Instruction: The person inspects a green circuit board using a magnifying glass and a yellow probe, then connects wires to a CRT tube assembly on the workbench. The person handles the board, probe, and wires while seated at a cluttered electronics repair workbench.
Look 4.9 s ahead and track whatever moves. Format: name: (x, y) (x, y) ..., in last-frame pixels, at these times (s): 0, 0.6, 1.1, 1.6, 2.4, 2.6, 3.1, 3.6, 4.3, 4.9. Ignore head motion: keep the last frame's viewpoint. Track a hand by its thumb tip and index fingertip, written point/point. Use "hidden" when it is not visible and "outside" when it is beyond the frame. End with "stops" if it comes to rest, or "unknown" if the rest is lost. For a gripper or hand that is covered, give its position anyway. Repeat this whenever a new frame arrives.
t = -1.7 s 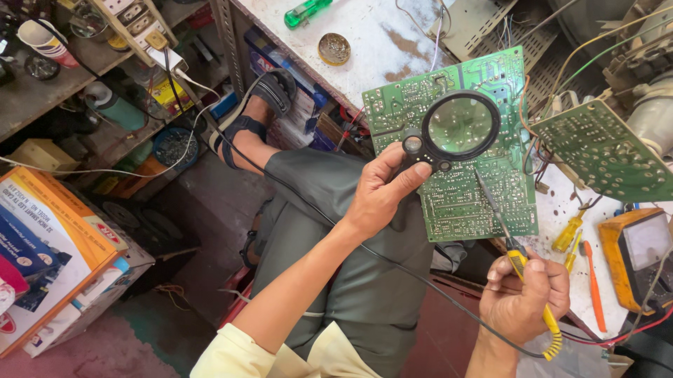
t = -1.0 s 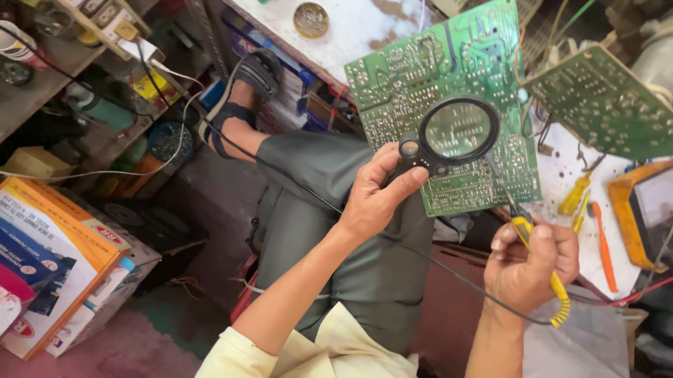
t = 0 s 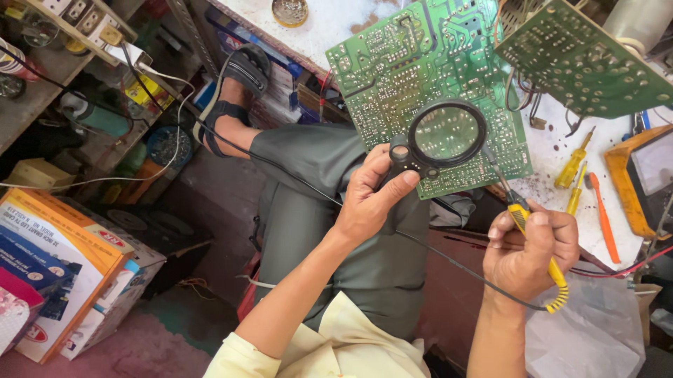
black magnifying glass: (419, 160) (445, 153) (448, 156) (446, 160) (448, 145) stops
yellow soldering iron probe: (523, 220) (529, 231) (530, 230) (532, 228) (533, 228) (532, 229) (532, 229) (528, 224) (513, 187) (512, 184)
left hand: (413, 178)/(419, 166) (436, 171)/(441, 162) (439, 175)/(445, 166) (438, 178)/(445, 167) (438, 164)/(445, 154) stops
right hand: (543, 219)/(532, 222) (550, 228)/(539, 232) (552, 229)/(542, 233) (554, 228)/(543, 231) (556, 229)/(544, 232) (553, 231)/(544, 234) (555, 231)/(545, 233) (549, 224)/(538, 225) (521, 181)/(519, 175) (521, 177)/(518, 171)

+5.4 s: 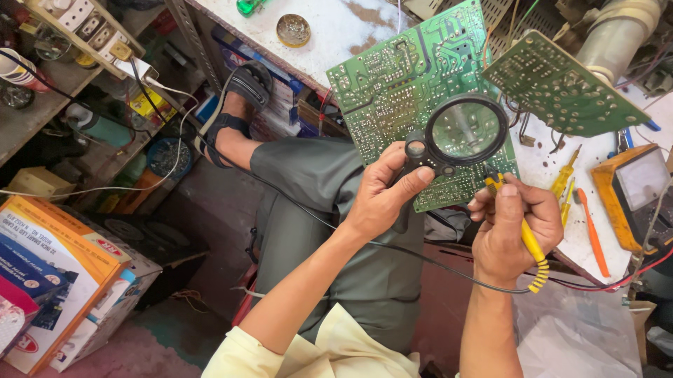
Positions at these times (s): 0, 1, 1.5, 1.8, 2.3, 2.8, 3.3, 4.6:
black magnifying glass: (436, 154) (434, 154) (427, 143) (437, 132) (441, 128) (439, 123) (441, 122) (333, 160)
yellow soldering iron probe: (503, 194) (506, 205) (510, 207) (516, 206) (516, 208) (518, 210) (520, 212) (471, 214)
left hand: (428, 174)/(434, 164) (425, 173)/(431, 163) (419, 162)/(426, 152) (429, 154)/(435, 143) (433, 149)/(441, 138) (431, 144)/(440, 135) (434, 144)/(444, 134) (329, 176)/(342, 171)
right hand: (511, 189)/(510, 184) (522, 197)/(515, 194) (527, 201)/(518, 200) (536, 204)/(526, 204) (534, 207)/(527, 204) (539, 211)/(530, 211) (541, 211)/(534, 210) (480, 215)/(486, 206)

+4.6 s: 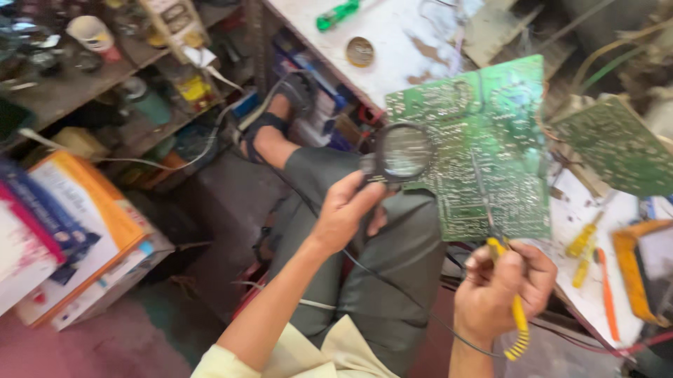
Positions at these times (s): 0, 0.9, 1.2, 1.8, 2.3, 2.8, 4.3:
black magnifying glass: (384, 173) outside (101, 67) (124, 145) (218, 199) (250, 260) outside
yellow soldering iron probe: (500, 254) (323, 37) outside outside outside stops
large green circuit board: (475, 147) (475, 147) (475, 147) (475, 147) (475, 147) (454, 154) (480, 86)
left hand: (378, 187)/(389, 186) (76, 79)/(102, 74) (175, 97)/(183, 100) (160, 177)/(172, 177) (226, 222)/(223, 222) (244, 233)/(235, 207) outside

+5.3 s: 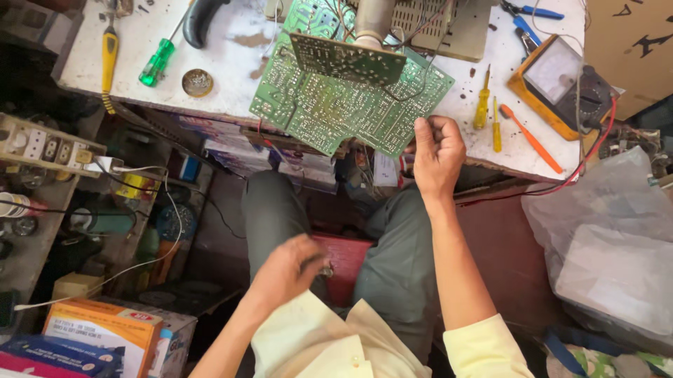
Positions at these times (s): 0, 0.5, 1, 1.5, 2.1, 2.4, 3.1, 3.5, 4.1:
small slim yellow tool: (496, 127) (496, 127) (496, 127) (496, 127) (475, 155) (441, 207) (405, 228) (405, 228) (437, 215)
left hand: (325, 263)/(323, 256) (320, 235)/(321, 228) (297, 224)/(297, 216) (305, 227)/(306, 221) (385, 229)/(393, 213) (431, 176)/(437, 173) (364, 191)/(362, 201) (367, 208)/(365, 222) (305, 188)/(312, 221)
right hand: (421, 122)/(420, 126) (422, 139)/(422, 139) (419, 191)/(412, 185) (486, 154)/(492, 149) (479, 172)/(476, 174) (453, 216)/(444, 218) (409, 230)/(411, 224) (397, 225)/(395, 221) (439, 198)/(428, 212)

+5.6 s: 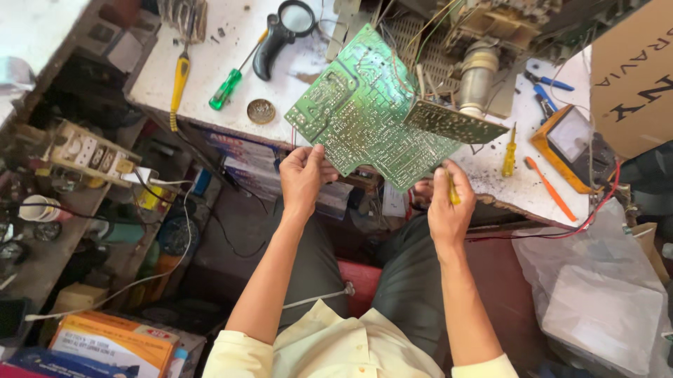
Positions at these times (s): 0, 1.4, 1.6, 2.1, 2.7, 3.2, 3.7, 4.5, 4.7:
large green circuit board: (379, 116) (378, 127) (378, 127) (378, 127) (387, 128) (360, 141) (391, 186) (412, 164) (399, 137)
small slim yellow tool: (453, 192) (466, 224) (466, 230) (444, 231) (447, 206) (431, 222) (488, 210) (498, 192) (511, 188)
red alligator clip lead with grey wire: (305, 159) (305, 159) (305, 159) (305, 159) (305, 159) (305, 159) (305, 159) (305, 159) (326, 157)
left hand: (319, 144)/(326, 154) (321, 175)/(325, 178) (315, 191)/(318, 193) (295, 206)/(299, 207) (333, 60)/(326, 73) (320, 39)/(322, 78) (314, 120)/(328, 144) (330, 163)/(311, 156) (336, 161)/(336, 165)
right hand: (441, 173)/(440, 162) (451, 200)/(442, 196) (447, 206)/(440, 202) (432, 219)/(422, 204) (426, 199)/(428, 191) (411, 211)/(420, 214) (460, 198)/(472, 196) (495, 190)/(486, 163) (490, 183)/(489, 160)

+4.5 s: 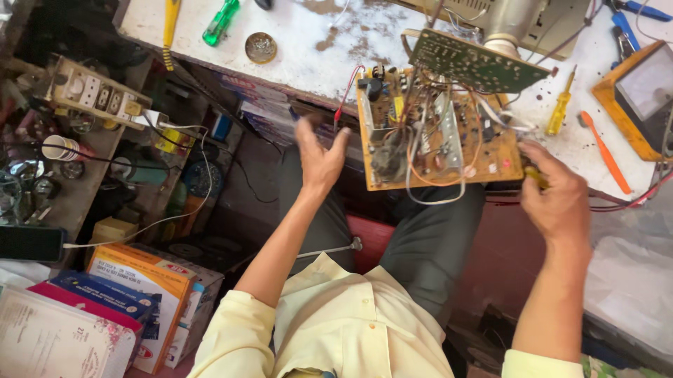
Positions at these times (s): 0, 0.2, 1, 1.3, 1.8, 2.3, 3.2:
large green circuit board: (436, 131) (425, 98) stops
small slim yellow tool: (534, 176) (555, 176) (399, 221) (332, 171) (357, 244) (319, 199) (350, 229)
red alligator clip lead with grey wire: (338, 116) (338, 117) (346, 29) (345, 24) (343, 46) stops
grey power cord with plug: (326, 251) (326, 251) (326, 251) (326, 251) (325, 253) (251, 180) (131, 117)
left hand: (342, 125)/(322, 116) (349, 123)/(349, 127) (345, 32)/(342, 22) (345, 25)/(345, 12) (303, 160)/(300, 161) (243, 196)/(244, 185) (81, 107)/(96, 104)
right hand: (531, 173)/(527, 141) (530, 167)/(534, 139) (381, 201)/(394, 186) (316, 182)/(324, 156) (359, 252)/(352, 234) (312, 215)/(312, 181) (338, 233)/(340, 224)

